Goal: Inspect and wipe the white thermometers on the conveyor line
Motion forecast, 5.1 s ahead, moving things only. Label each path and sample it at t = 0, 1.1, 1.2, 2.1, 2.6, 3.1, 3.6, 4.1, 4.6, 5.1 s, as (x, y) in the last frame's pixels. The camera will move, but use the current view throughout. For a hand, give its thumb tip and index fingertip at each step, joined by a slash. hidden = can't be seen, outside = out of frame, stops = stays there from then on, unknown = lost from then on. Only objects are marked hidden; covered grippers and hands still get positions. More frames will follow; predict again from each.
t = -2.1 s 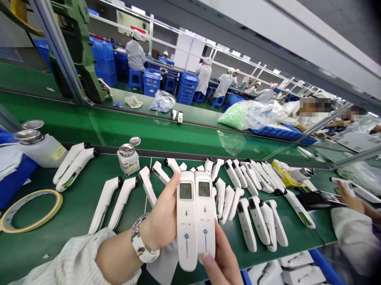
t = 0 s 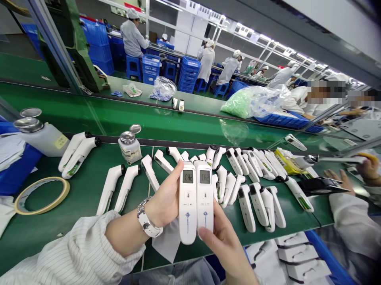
white infrared thermometer: (188, 203) (194, 189) (188, 183) (190, 185) (192, 227) (191, 230) (197, 222) (200, 184) (199, 186) (196, 185)
white infrared thermometer: (205, 200) (207, 199) (209, 199) (187, 224) stops
left hand: (185, 162)/(207, 173) (194, 171)/(200, 166) (189, 166)/(194, 160) (191, 179)/(193, 161) (198, 270)/(211, 226) outside/(215, 238) (206, 258)/(219, 183) (208, 187)/(209, 176) (209, 187)/(206, 178) (203, 181)/(201, 173)
right hand: (202, 221)/(205, 188) (212, 215)/(214, 190) (214, 211)/(214, 190) (200, 232)/(205, 204) (220, 247)/(230, 233) (214, 256)/(223, 242) (213, 242)/(228, 234) (210, 213)/(210, 191) (206, 210)/(203, 189) (204, 210)/(198, 184)

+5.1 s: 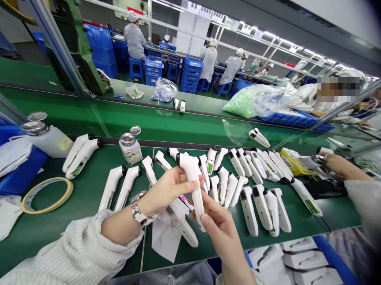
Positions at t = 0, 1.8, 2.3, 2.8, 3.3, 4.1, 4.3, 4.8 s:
white infrared thermometer: (194, 187) (187, 107) stops
white infrared thermometer: (257, 139) (233, 130) (210, 123) (166, 187) (160, 212) (159, 217) (158, 215) (155, 208)
white infrared thermometer: (262, 136) (237, 127) (220, 127) (211, 149) (185, 211) (186, 215) (184, 214) (181, 209)
right hand: (202, 212)/(196, 186) (233, 125)/(235, 125) (219, 131)/(216, 137) unknown

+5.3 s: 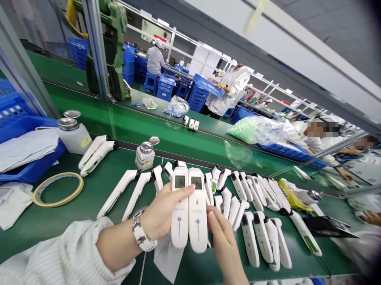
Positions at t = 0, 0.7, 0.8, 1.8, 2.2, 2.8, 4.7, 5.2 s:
white infrared thermometer: (180, 207) (176, 197) (177, 192) (173, 202) (174, 199) (176, 196) (175, 200) (175, 186)
white infrared thermometer: (198, 210) (191, 197) (192, 184) (187, 203) (189, 196) (191, 189) (191, 186) (189, 183)
white wiping cloth: (168, 257) (181, 254) (191, 225) (195, 195) (189, 200) (181, 205) (184, 190) (182, 219)
left hand: (196, 186)/(195, 187) (192, 181)/(191, 176) (192, 183)/(192, 178) (192, 184)/(190, 180) unknown
right hand: (208, 214)/(194, 211) (213, 223)/(209, 223) (209, 207)/(204, 200) (211, 203)/(206, 200) unknown

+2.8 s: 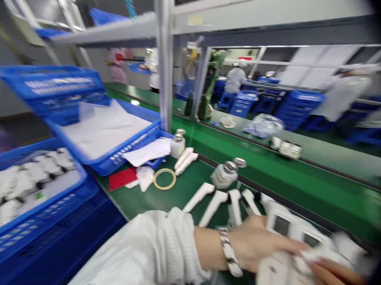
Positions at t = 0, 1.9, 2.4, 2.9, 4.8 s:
white infrared thermometer: (275, 245) (273, 249) (272, 230) (274, 244) outside
white infrared thermometer: (308, 252) (307, 246) (302, 240) (300, 261) hidden
white wiping cloth: (301, 268) (301, 247) outside outside outside
left hand: (316, 251)/(296, 240) (306, 240)/(299, 236) (299, 236)/(287, 227) (312, 228)/(299, 226) (301, 249)/(337, 272)
right hand: (270, 244)/(258, 224) (284, 264)/(276, 250) unknown

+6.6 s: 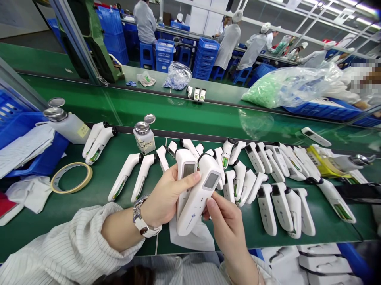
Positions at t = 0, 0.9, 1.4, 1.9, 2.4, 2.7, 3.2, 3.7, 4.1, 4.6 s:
white infrared thermometer: (185, 186) (185, 186) (181, 180) (178, 175) (199, 196) (194, 199) (195, 200) (195, 199) (196, 198) (201, 196)
white infrared thermometer: (199, 195) (200, 202) (204, 200) (208, 198) (212, 197) (207, 198) (207, 202) (206, 204) (210, 192) (219, 199)
right hand: (208, 199)/(197, 200) (213, 202)/(206, 191) unknown

